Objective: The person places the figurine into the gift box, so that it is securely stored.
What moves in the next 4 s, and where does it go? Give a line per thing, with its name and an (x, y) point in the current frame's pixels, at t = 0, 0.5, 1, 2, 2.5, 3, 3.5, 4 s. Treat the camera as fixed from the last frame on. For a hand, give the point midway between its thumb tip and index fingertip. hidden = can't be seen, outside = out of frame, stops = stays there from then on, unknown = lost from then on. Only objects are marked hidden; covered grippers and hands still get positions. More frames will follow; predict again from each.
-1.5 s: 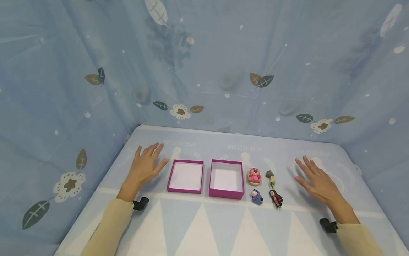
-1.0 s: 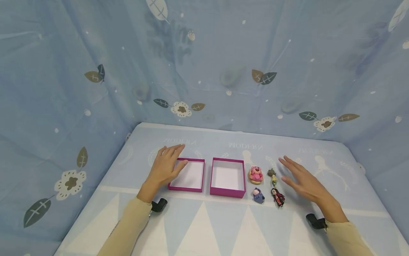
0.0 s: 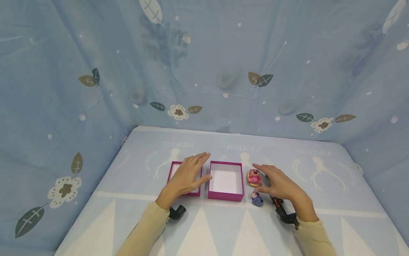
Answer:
left hand: (209, 165) (212, 172) (214, 176) (214, 177) unknown

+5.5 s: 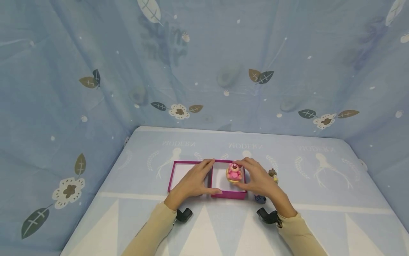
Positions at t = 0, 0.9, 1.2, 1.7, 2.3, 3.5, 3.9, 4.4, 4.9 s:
pink bear figurine: (234, 173) (221, 175) stops
right hand: (232, 175) (219, 178) stops

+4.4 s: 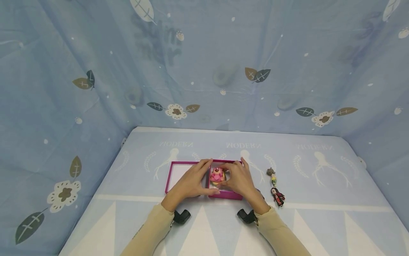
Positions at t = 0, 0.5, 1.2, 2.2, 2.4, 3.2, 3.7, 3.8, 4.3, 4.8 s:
right hand: (217, 177) (217, 177) (217, 177) (218, 177) (218, 177) (217, 176) (217, 175) (218, 175) (223, 172) (252, 181)

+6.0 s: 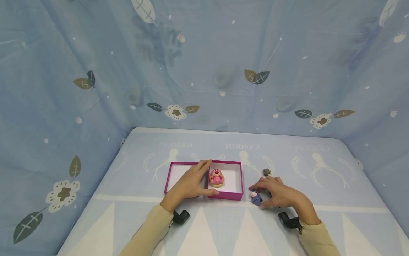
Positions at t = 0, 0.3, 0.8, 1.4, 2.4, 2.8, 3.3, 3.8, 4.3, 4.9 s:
small blue donkey figurine: (256, 198) (256, 199) (257, 189) (257, 186) (244, 183) (231, 179) (227, 179) (220, 182) (216, 182) (213, 183)
right hand: (254, 199) (254, 199) (255, 192) (255, 187) (241, 184) (229, 181) (224, 181) (218, 184) (214, 185) (212, 184)

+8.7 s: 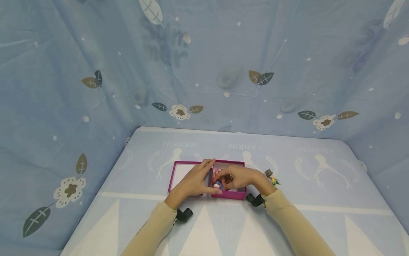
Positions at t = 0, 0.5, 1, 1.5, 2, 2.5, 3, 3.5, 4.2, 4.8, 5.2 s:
right hand: (218, 186) (218, 187) (217, 186) (217, 187) (215, 186) (215, 186) (215, 186) (219, 182) (260, 176) (270, 175) (272, 173)

